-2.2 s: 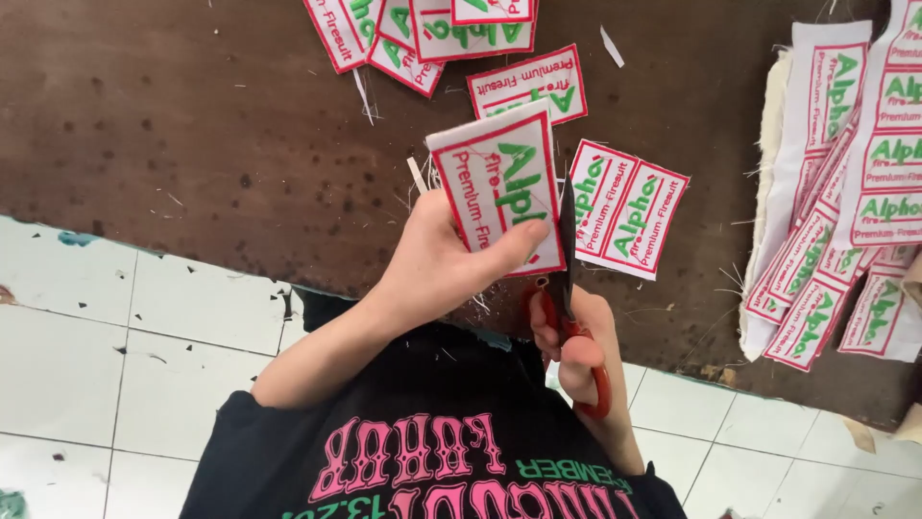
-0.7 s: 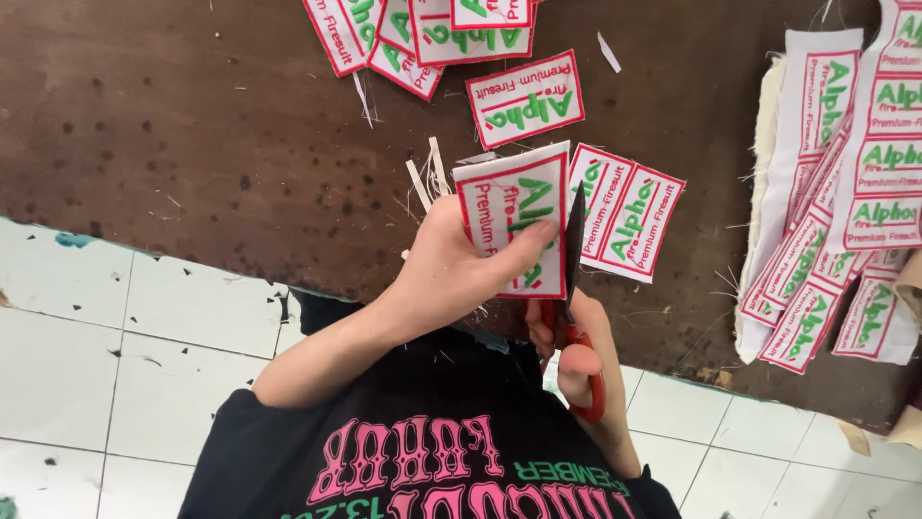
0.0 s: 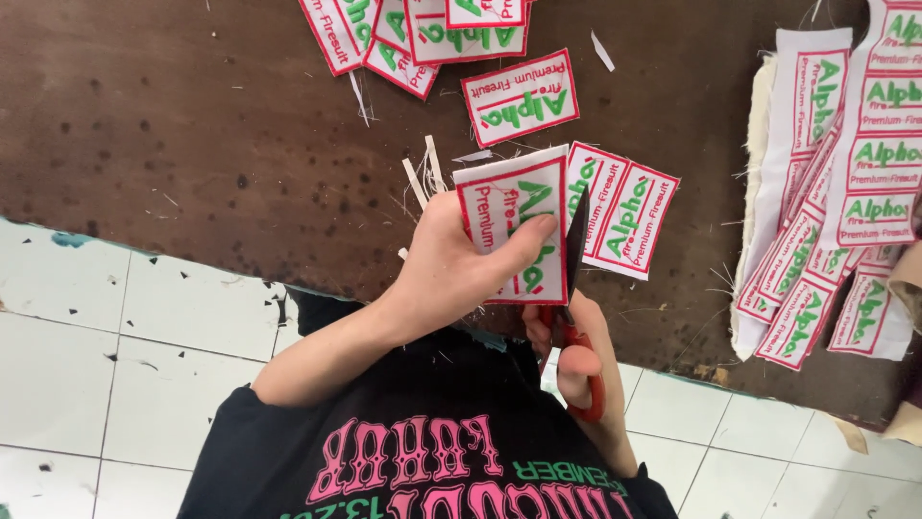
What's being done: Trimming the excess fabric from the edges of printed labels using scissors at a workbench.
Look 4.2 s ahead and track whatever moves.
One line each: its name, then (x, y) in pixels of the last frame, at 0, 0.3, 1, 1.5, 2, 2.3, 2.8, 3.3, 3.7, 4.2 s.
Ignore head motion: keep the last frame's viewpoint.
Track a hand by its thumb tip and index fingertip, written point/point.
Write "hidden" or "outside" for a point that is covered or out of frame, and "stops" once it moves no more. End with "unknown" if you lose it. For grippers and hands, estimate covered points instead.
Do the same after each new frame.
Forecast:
single Alpha fabric label: (514, 231) (520, 236) (522, 236) (510, 231) (505, 249) (512, 262) (513, 257) (507, 248) (511, 253) (504, 243)
left hand: (542, 227)/(545, 221) (549, 233)/(551, 227) (559, 220)/(554, 225) (538, 218)/(538, 215) (536, 237)/(537, 234) (538, 250)/(541, 247) (541, 242)/(541, 235) (538, 197)/(525, 209) (543, 205)/(523, 217) (530, 193)/(514, 208)
right hand: (592, 381)/(525, 325) (591, 380)/(531, 339) (608, 381)/(537, 332) (586, 362)/(532, 323) (568, 362)/(535, 334) (579, 375)/(538, 337) (575, 365)/(530, 330) (577, 354)/(488, 286) (572, 349)/(550, 337) (573, 345)/(541, 339)

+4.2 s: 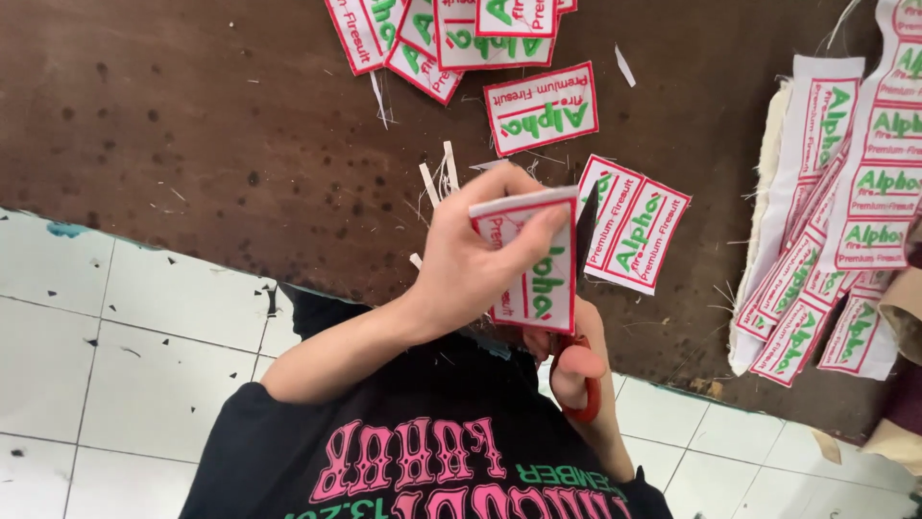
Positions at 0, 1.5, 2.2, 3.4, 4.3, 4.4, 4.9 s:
red-handled scissors: (572, 320) (567, 320) (568, 311) stops
single Alpha fabric label: (529, 259) (519, 274) (516, 253) (471, 230) (421, 217) (422, 225) (413, 193)
left hand: (559, 211)/(540, 225) (559, 227)/(526, 239) (539, 234)/(541, 216) (539, 238)/(572, 159) (505, 199)/(534, 139) (499, 204)/(530, 177) (490, 201)/(526, 208)
right hand: (595, 366)/(552, 353) (605, 372)/(527, 352) (615, 352)/(543, 347) (578, 347)/(544, 357) (636, 348)/(504, 349) (638, 350)/(499, 341) (639, 352)/(502, 338)

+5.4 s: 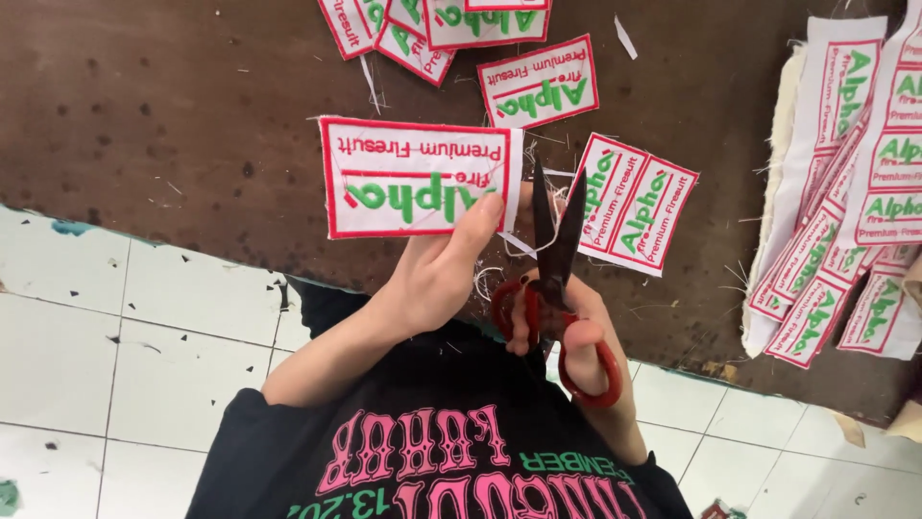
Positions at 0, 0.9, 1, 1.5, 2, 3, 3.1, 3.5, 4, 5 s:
red-handled scissors: (552, 291) (554, 294) (552, 294) (547, 313) (548, 306) (542, 296) (543, 296) (542, 297) (538, 298) (546, 299)
single Alpha fabric label: (421, 177) (420, 183) (416, 185) (415, 188) (431, 185) (442, 203) (443, 203) (445, 207) (448, 204) (450, 213)
left hand: (497, 202)/(533, 192) (497, 195)/(538, 174) (495, 192)/(536, 171) (498, 188)/(541, 116) (512, 192)/(550, 155) (531, 224)/(520, 200) (532, 222)/(522, 199) (536, 225)/(525, 202) (540, 226)/(531, 204) (534, 220)/(521, 249)
right hand: (604, 337)/(511, 291) (601, 331)/(498, 283) (579, 326)/(497, 293) (607, 370)/(496, 303) (588, 351)/(504, 309) (592, 384)/(495, 277) (604, 373)/(499, 280) (605, 380)/(497, 279) (577, 348)/(496, 276) (595, 366)/(504, 301)

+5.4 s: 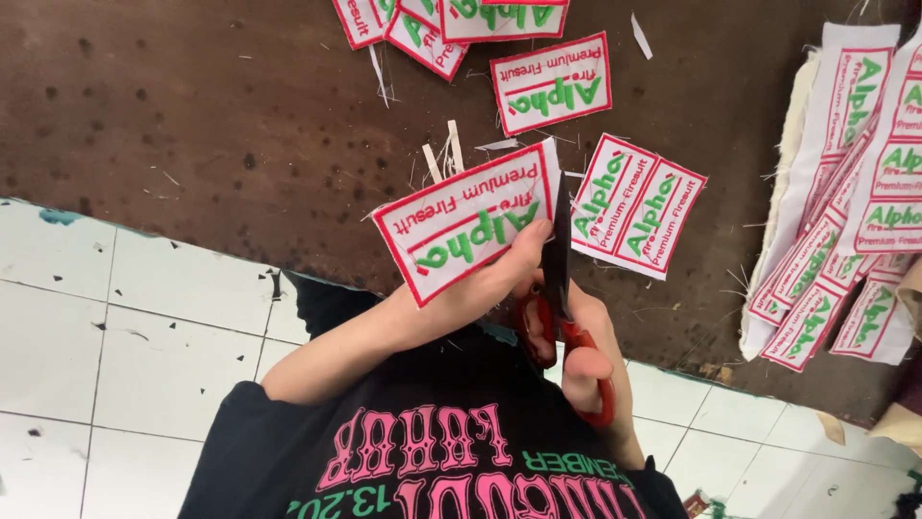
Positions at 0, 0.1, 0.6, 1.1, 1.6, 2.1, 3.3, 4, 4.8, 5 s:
red-handled scissors: (558, 304) (557, 305) (561, 307) (561, 307) (565, 309) (567, 307) (626, 328) (654, 332) (665, 338) (673, 343)
single Alpha fabric label: (468, 219) (466, 219) (478, 239) (482, 249) (486, 257) (496, 266) hidden hidden hidden hidden
single Alpha fabric label: (550, 84) (550, 84) (550, 84) (550, 84) (550, 84) (550, 84) (550, 84) outside outside hidden
left hand: (561, 244)/(527, 287) (562, 242)/(524, 289) (560, 251)/(527, 291) (565, 262)/(542, 275) (564, 269)/(554, 261) (569, 278)/(570, 250) outside (580, 63)/(565, 32) outside unknown
right hand: (612, 387)/(509, 297) (614, 372)/(513, 298) (618, 376)/(529, 329) (615, 376)/(528, 328) (615, 381)/(537, 334) (616, 369)/(537, 330) (704, 387)/(570, 298) (727, 375)/(595, 303) (735, 391)/(605, 308) (744, 396)/(613, 316)

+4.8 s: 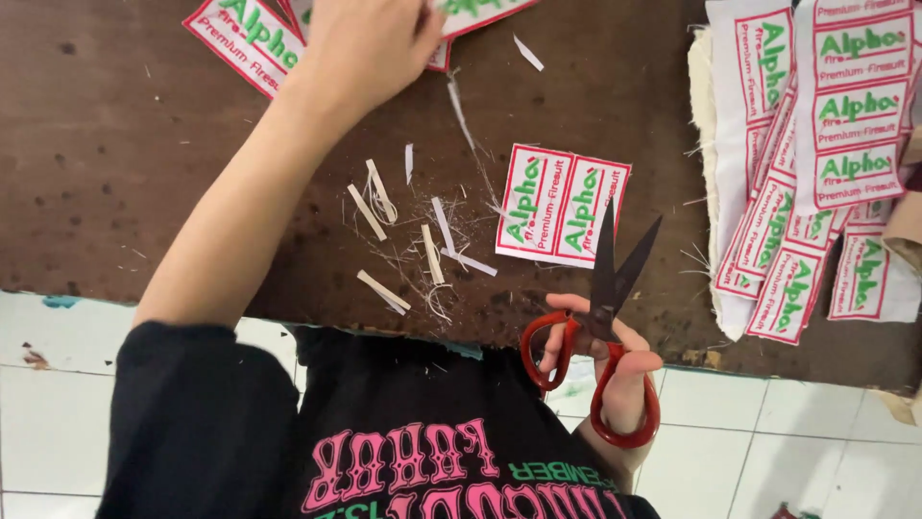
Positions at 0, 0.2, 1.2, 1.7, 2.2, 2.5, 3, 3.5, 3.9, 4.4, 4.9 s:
red-handled scissors: (599, 320) (610, 325) (562, 321) (516, 293) (485, 315) (491, 321) (482, 306) (477, 303) (482, 301) stops
joined pair of Alpha labels: (563, 206) (563, 206) (512, 136) (484, 139) (470, 169) (411, 130) (452, 153) (449, 157) (448, 158) (450, 156) (442, 155)
right hand: (659, 360)/(550, 302) (673, 365)/(559, 308) (618, 362)/(520, 307) (516, 326)/(477, 292) (463, 354)/(466, 298) (511, 368)/(459, 304) (488, 346)/(454, 302) (480, 346)/(455, 306) (499, 345)/(464, 313) (511, 344)/(462, 308) (509, 341)/(462, 313)

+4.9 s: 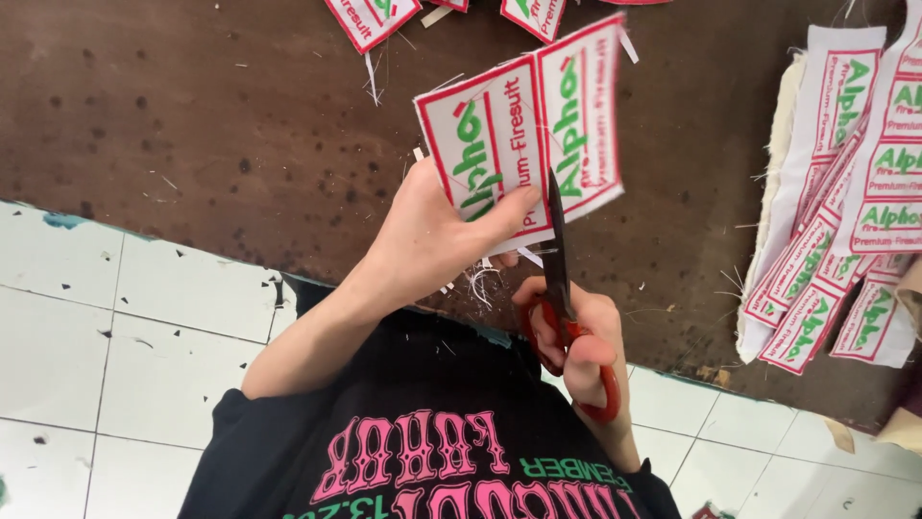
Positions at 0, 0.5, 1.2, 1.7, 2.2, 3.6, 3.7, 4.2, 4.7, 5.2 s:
joined pair of Alpha labels: (542, 141) (559, 170) (573, 196) (568, 216) (574, 238) (546, 232) (546, 233) (562, 241) (565, 243) (569, 251)
left hand: (534, 190)/(535, 186) (545, 213)/(549, 202) (548, 236)/(559, 227) (552, 204)/(523, 220) (556, 225)/(522, 240) (532, 188)/(532, 195) (536, 193)/(535, 201) (545, 200)/(509, 222) (546, 199)/(512, 222) (551, 212)/(517, 231)
right hand: (606, 352)/(516, 306) (604, 356)/(515, 299) (606, 351)/(553, 339) (598, 363)/(543, 333) (607, 371)/(539, 336) (613, 388)/(547, 359) (613, 386)/(548, 360) (590, 361)/(515, 303) (598, 351)/(520, 308) (600, 348)/(527, 310)

